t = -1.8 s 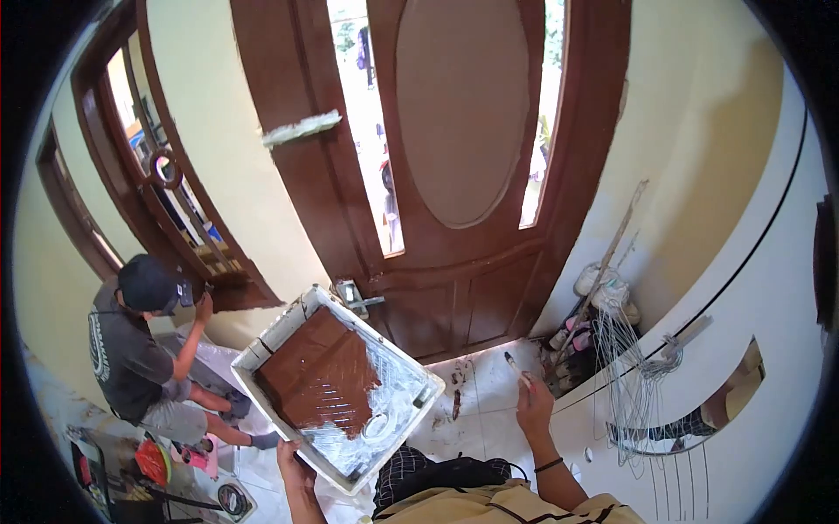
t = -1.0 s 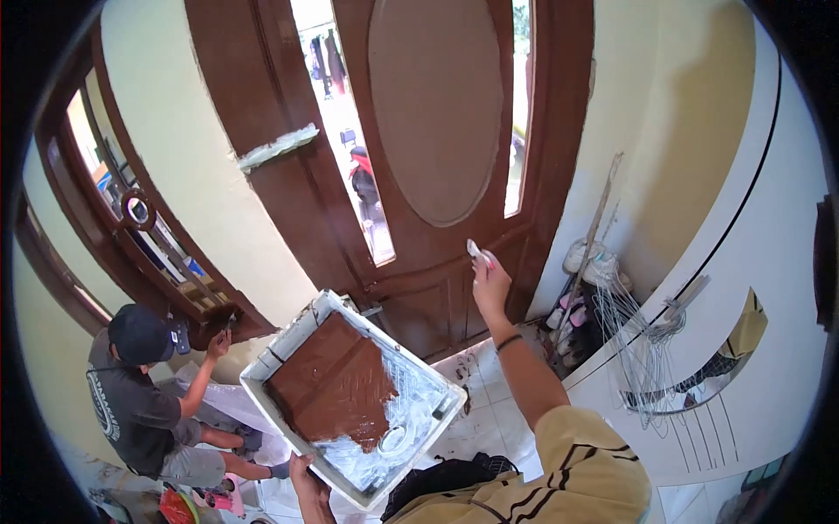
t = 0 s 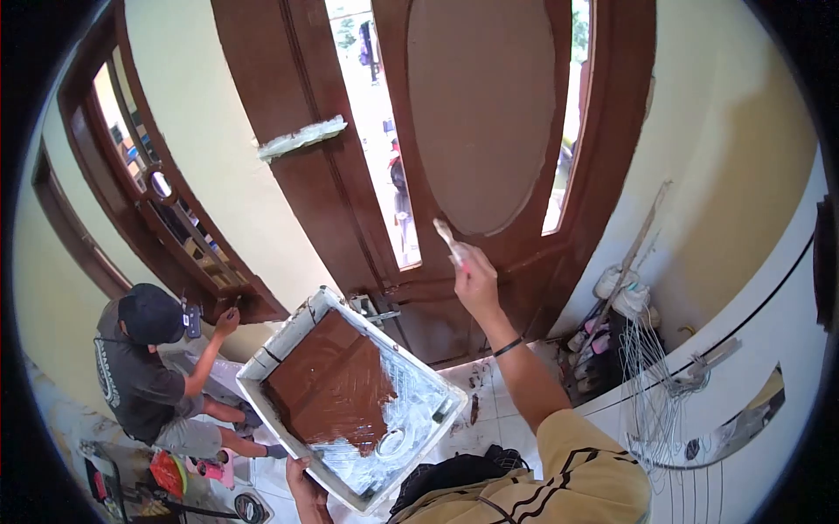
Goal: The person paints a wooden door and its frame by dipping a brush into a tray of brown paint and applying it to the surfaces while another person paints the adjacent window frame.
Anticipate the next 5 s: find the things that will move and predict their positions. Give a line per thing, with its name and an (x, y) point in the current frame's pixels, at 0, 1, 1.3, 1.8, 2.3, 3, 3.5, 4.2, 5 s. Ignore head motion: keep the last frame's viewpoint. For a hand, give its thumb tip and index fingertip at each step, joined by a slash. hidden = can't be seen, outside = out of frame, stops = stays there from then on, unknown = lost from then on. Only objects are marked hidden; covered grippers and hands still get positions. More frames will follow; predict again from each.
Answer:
white plastic paint tray: (350, 397) (361, 407) (353, 403) (352, 403) (377, 379) (377, 397) (372, 414) (372, 403) (385, 408)
small paintbrush with red-tipped handle: (448, 240) (427, 223) (439, 225) (453, 262) (397, 344) (421, 352) (456, 294) outside outside
left hand: (305, 460)/(301, 439) (325, 478)/(316, 458) (313, 472)/(307, 452) (306, 460)/(302, 439) (325, 413)/(327, 395) (322, 412)/(327, 390) (297, 418)/(305, 398) (292, 434)/(301, 409) (289, 458)/(300, 429)
right hand: (459, 260)/(457, 243) (442, 246)/(435, 234) (459, 238)/(448, 228) (469, 275)/(459, 265) (408, 348)/(411, 337) (448, 346)/(443, 346) (518, 302)/(497, 300) outside outside

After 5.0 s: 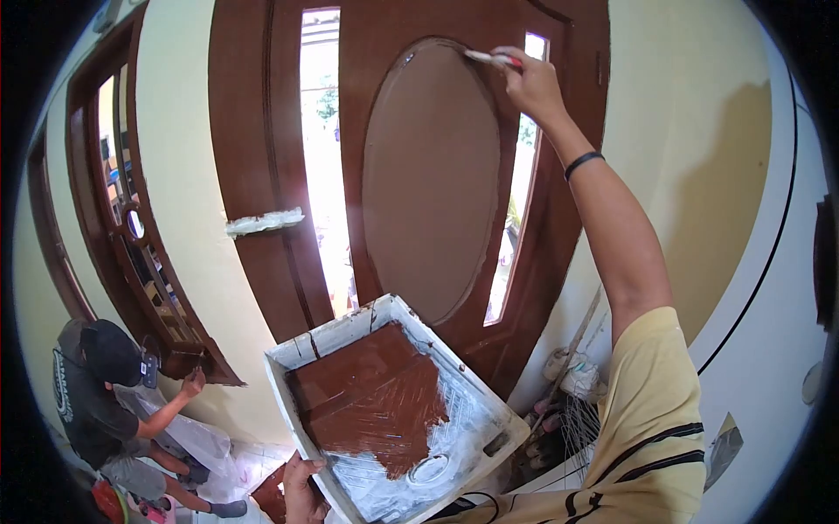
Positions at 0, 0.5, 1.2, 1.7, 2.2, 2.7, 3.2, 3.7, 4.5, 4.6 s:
small paintbrush with red-tipped handle: (486, 58) (501, 55) (534, 117) (527, 170) (526, 72) (520, 239) (529, 159) (505, 256) (486, 285) (495, 252)
left hand: (313, 462)/(317, 441) (318, 469)/(319, 446) (314, 470)/(317, 450) (312, 469)/(315, 449) (307, 464)/(316, 459) (315, 471)/(311, 449) (312, 471)/(309, 454) (310, 465)/(306, 441) (313, 462)/(306, 446) (318, 458)/(312, 443)
right hand: (499, 64)/(497, 54) (515, 51)/(513, 54) (542, 108)/(544, 113) (536, 174)/(536, 169) (536, 75)/(531, 74) (527, 234)/(526, 237) (533, 165)/(534, 155) (511, 254)/(510, 254) (494, 285)/(491, 286) (504, 250)/(501, 252)

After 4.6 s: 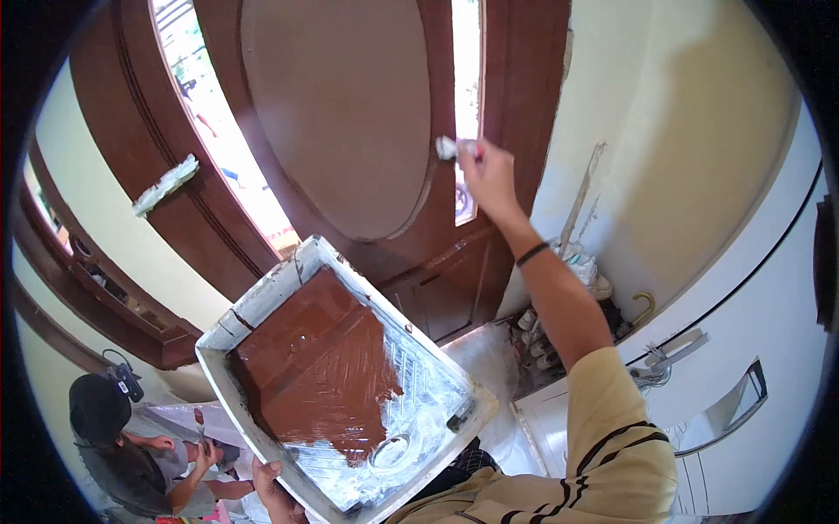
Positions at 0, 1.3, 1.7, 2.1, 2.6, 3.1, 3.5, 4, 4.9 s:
small paintbrush with red-tipped handle: (454, 148) (428, 193) (438, 80) (446, 205) (431, 137) (435, 154) (399, 230) (340, 323) (387, 312)
left hand: (272, 464)/(269, 437) (267, 457)/(269, 433) (268, 460)/(268, 435) (268, 463)/(267, 437) (265, 459)/(266, 436) (270, 456)/(274, 432) (280, 452)/(283, 426) (295, 445)/(295, 421) (293, 440)/(294, 418)
right hand: (466, 145)/(463, 146) (432, 190)/(433, 181) (440, 101)/(443, 87) (459, 216)/(456, 207) (451, 169)/(439, 152) (449, 160)/(445, 153) (412, 241)/(410, 230) (356, 336)/(349, 320) (426, 296)/(414, 301)

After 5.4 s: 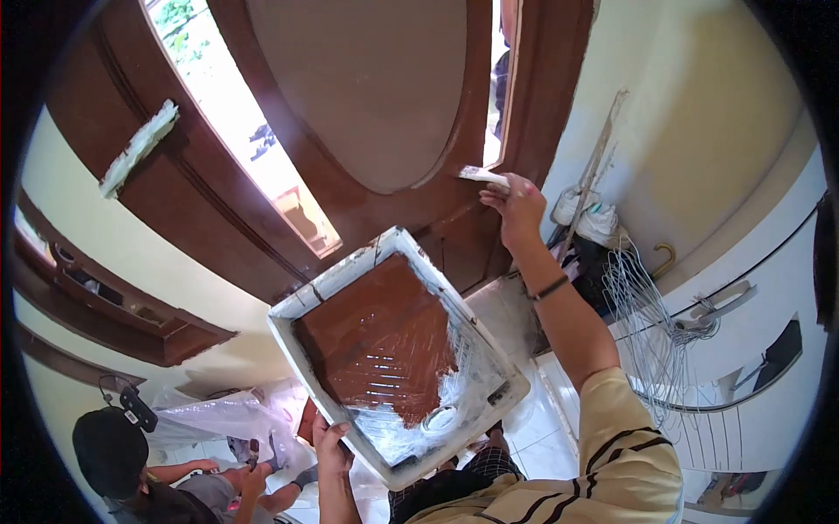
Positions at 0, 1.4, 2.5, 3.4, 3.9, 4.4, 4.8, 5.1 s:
small paintbrush with red-tipped handle: (482, 176) (495, 137) (444, 186) (461, 186) (419, 118) (459, 177) (425, 138) (453, 194)
left hand: (344, 427)/(338, 404) (345, 440)/(335, 414) (346, 441)/(336, 420) stops
right hand: (509, 174)/(501, 175) (500, 159)/(502, 147) (448, 199)/(450, 186) (467, 196)/(469, 185) (431, 136)/(430, 122) (468, 198)/(465, 186) (440, 167)/(439, 149) (460, 209)/(458, 200)

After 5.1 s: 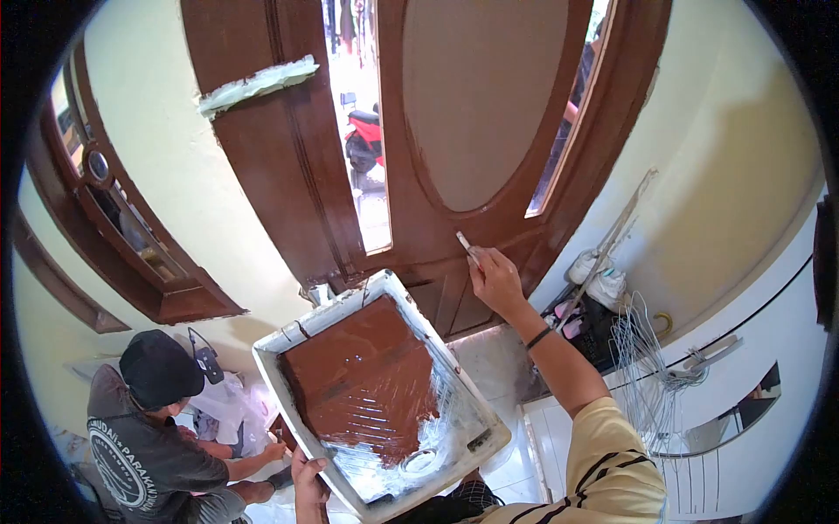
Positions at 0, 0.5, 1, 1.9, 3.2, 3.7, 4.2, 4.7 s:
white plastic paint tray: (378, 397) (377, 398) (376, 399) (377, 398) (372, 415) (371, 426) (380, 421) (378, 421)
small paintbrush with red-tipped handle: (467, 246) (440, 149) (430, 243) (453, 155) (393, 382) (427, 366) (471, 311) (490, 206)
left hand: (321, 463)/(316, 436) (324, 466)/(318, 440) (324, 466)/(319, 439) (327, 470)/(319, 443) (322, 464)/(314, 436) (314, 468)/(310, 440) (315, 469)/(310, 446) (327, 482)/(318, 460)
right hand: (471, 261)/(471, 252) (460, 185)/(452, 167) (445, 263)/(439, 254) (474, 176)/(464, 156) (412, 396)/(402, 382) (459, 356)/(448, 354) (526, 319)/(506, 314) (519, 203)/(508, 197)

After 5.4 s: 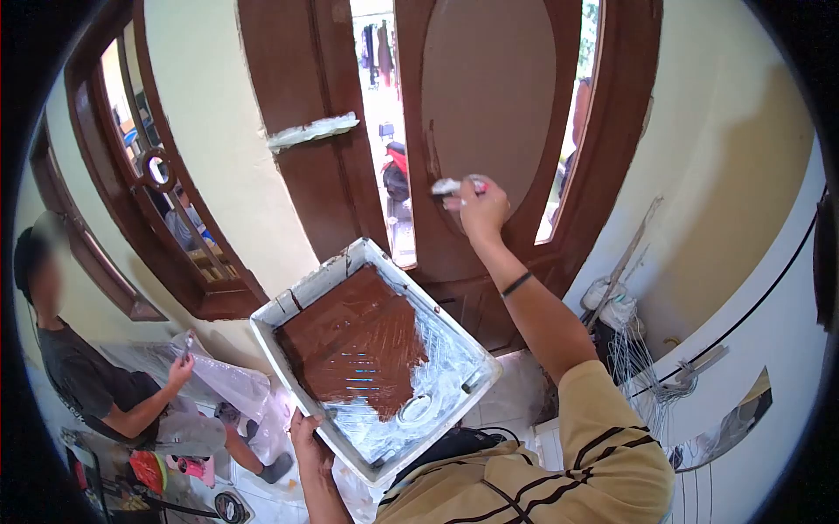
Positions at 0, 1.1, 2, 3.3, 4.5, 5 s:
small paintbrush with red-tipped handle: (452, 187) (470, 203) (458, 209) (462, 66) (449, 100) (450, 86)
right hand: (467, 180)/(464, 183) (477, 202)/(477, 198) (465, 218)/(463, 208) (473, 89)/(472, 73) (468, 121)/(459, 105) (468, 91)/(462, 77)

